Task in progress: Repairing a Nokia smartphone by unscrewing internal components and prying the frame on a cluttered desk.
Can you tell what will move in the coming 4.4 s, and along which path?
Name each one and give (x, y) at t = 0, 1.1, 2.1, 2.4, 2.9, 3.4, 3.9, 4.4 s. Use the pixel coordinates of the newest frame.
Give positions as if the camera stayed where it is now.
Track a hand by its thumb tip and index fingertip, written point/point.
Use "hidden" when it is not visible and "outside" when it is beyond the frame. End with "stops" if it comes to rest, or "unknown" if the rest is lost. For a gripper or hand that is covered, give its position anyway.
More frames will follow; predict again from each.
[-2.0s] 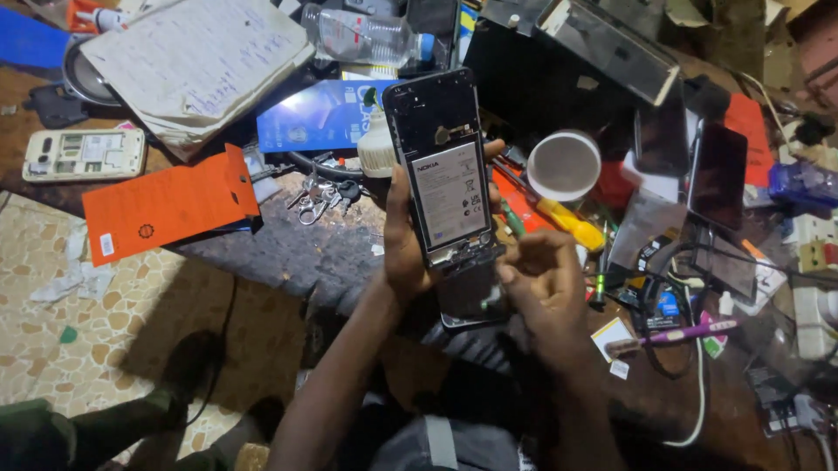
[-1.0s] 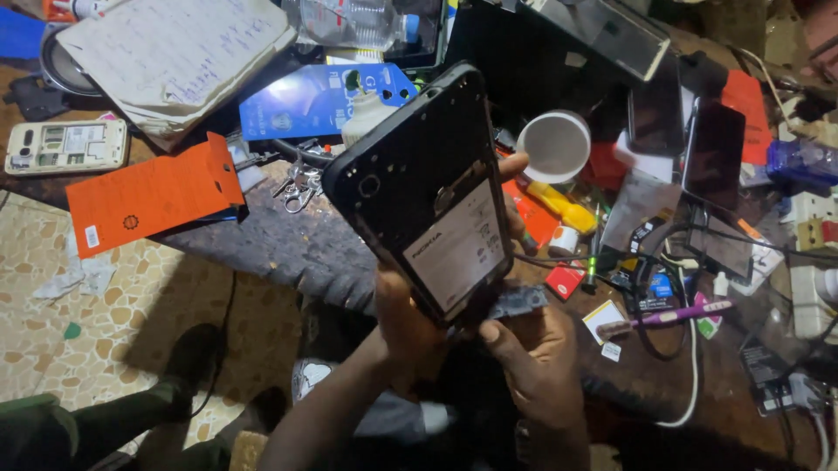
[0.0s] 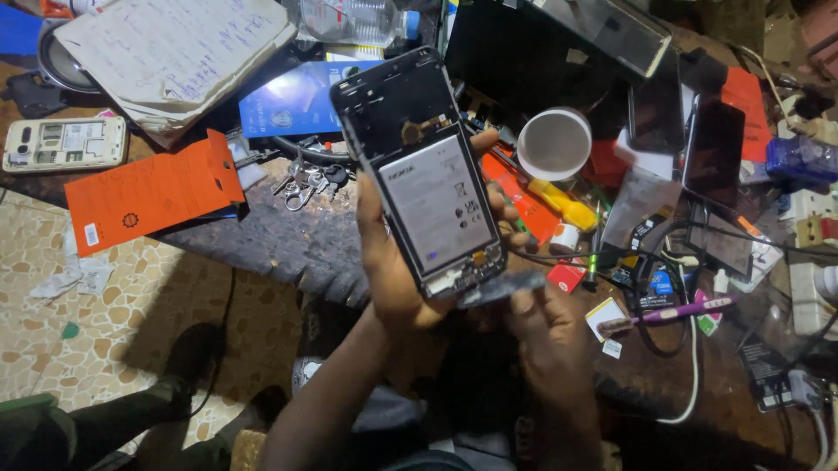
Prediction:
small dark phone circuit board: (503, 288) (449, 244) (447, 247) (454, 247) (450, 244) hidden hidden hidden
left hand: (361, 179)/(493, 138) (389, 146)/(468, 141) (388, 145)/(472, 147) (393, 145)/(475, 144) (395, 151)/(471, 150) stops
right hand: (519, 290)/(492, 288) (465, 236)/(476, 236) (459, 236)/(466, 234) (470, 236)/(472, 231) (459, 232)/(464, 227) (454, 238)/(466, 236) stops

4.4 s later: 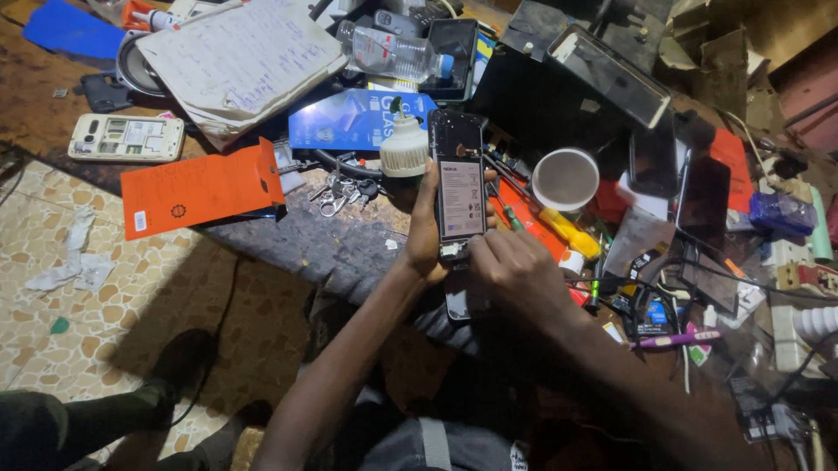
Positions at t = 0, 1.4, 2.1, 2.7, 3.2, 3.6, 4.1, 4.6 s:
left hand: (427, 164)/(492, 172) (422, 164)/(497, 169) (433, 164)/(504, 176) (432, 165)/(499, 171) (436, 163)/(508, 160) stops
right hand: (474, 249)/(483, 256) (470, 273)/(461, 255) (468, 277)/(454, 261) (462, 267)/(467, 256) (479, 260)/(485, 245) (493, 265)/(495, 237) (485, 241)/(491, 235) (497, 255)/(506, 240)

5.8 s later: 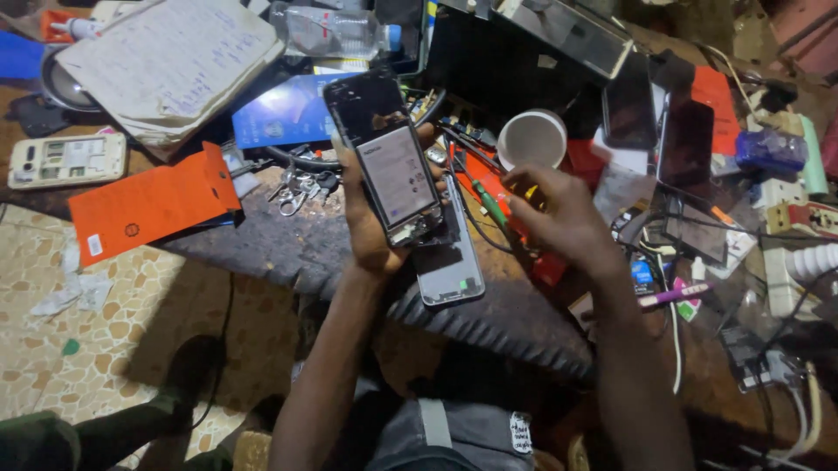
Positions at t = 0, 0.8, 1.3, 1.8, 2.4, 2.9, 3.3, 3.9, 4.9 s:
opened Nokia smartphone with exposed battery: (388, 161) (414, 172) (343, 157) (312, 149) (371, 152) (370, 156) stops
small dark phone circuit board: (426, 228) (408, 223) (397, 221) (394, 208) (414, 227) (420, 217) (422, 220) stops
left hand: (342, 154)/(427, 127) (368, 174)/(454, 146) (301, 166)/(360, 126) (266, 170)/(344, 100) (321, 154)/(411, 123) (323, 158)/(406, 119) (335, 163)/(411, 126) (310, 162)/(412, 128) (321, 164)/(410, 117)
right hand: (508, 199)/(502, 174) (473, 206)/(468, 184) (478, 209)/(470, 193) (478, 234)/(474, 219) (426, 230)/(416, 212) (426, 222)/(434, 203) (430, 221)/(432, 214) (439, 217)/(435, 206) (443, 219)/(444, 204)

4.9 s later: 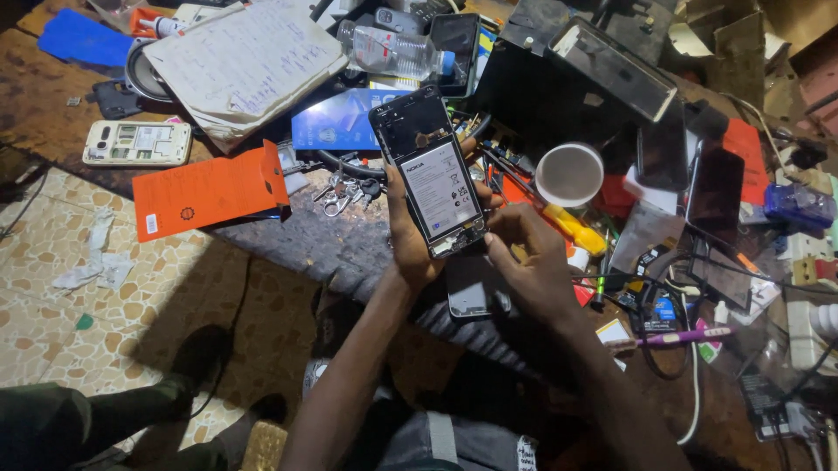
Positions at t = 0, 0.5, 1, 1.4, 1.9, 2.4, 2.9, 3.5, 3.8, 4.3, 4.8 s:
left hand: (385, 174)/(469, 139) (381, 168)/(468, 140) (382, 171)/(471, 142) (382, 173)/(467, 140) (383, 176)/(468, 140) (384, 176)/(471, 139) (393, 178)/(475, 143) (410, 178)/(479, 143) (419, 170)/(491, 150) (396, 193)/(464, 144) (402, 192)/(474, 146)

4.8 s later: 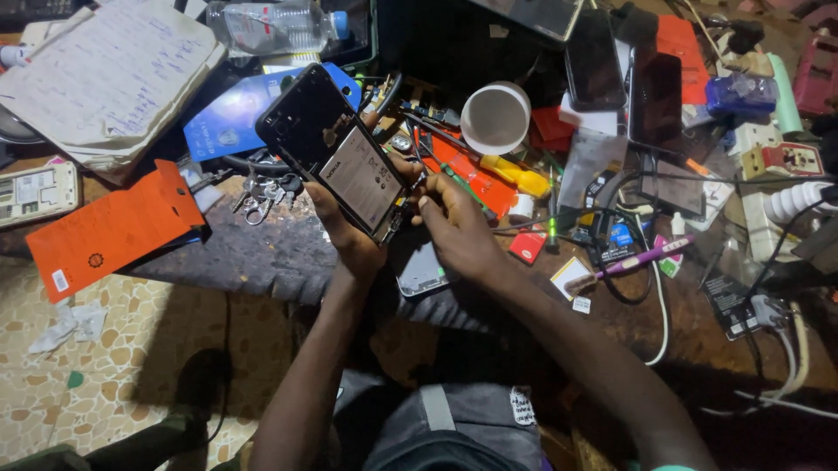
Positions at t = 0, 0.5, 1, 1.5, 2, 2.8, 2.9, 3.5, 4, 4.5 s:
left hand: (296, 188)/(374, 115) (294, 179)/(375, 110) (292, 173)/(371, 112) (295, 174)/(373, 114) (301, 169)/(385, 118) (290, 167)/(378, 116) stops
right hand: (422, 198)/(409, 195) (453, 196)/(441, 189) (542, 165)/(530, 159) (546, 156)/(541, 149) (528, 166)/(527, 160) (530, 163)/(537, 160) (532, 160)/(527, 160) (523, 166)/(523, 165) (530, 162)/(525, 161) (528, 172)/(522, 166)

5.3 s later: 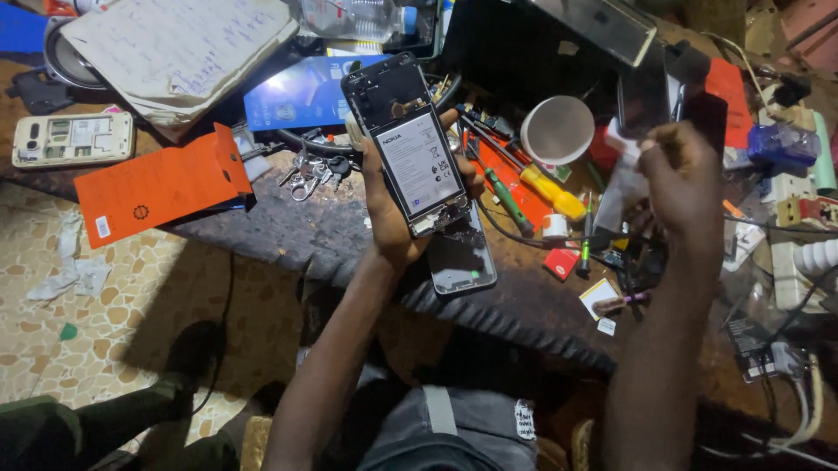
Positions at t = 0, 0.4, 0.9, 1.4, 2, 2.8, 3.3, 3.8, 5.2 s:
opened Nokia smartphone with exposed battery: (407, 145) (410, 147) (415, 148) (420, 148) (424, 149) (430, 152) (429, 153) (422, 150) (412, 147)
small dark phone circuit board: (453, 216) (455, 218) (456, 219) (457, 221) (461, 226) (464, 229) (462, 230) (459, 223) (450, 226)
left hand: (365, 147)/(453, 114) (363, 144)/(453, 111) (369, 139)/(463, 115) (375, 141)/(466, 116) (380, 142)/(475, 123) (386, 144)/(480, 124) (383, 143)/(479, 126) (378, 142)/(469, 122) (363, 149)/(456, 114)
right hand: (647, 147)/(643, 145) (495, 208)/(488, 204) (493, 213)/(488, 205) (483, 218)/(483, 209) (484, 225)/(484, 221) (482, 226)/(487, 224) (484, 233)/(485, 227) (496, 221)/(494, 212) (452, 232)/(449, 228)

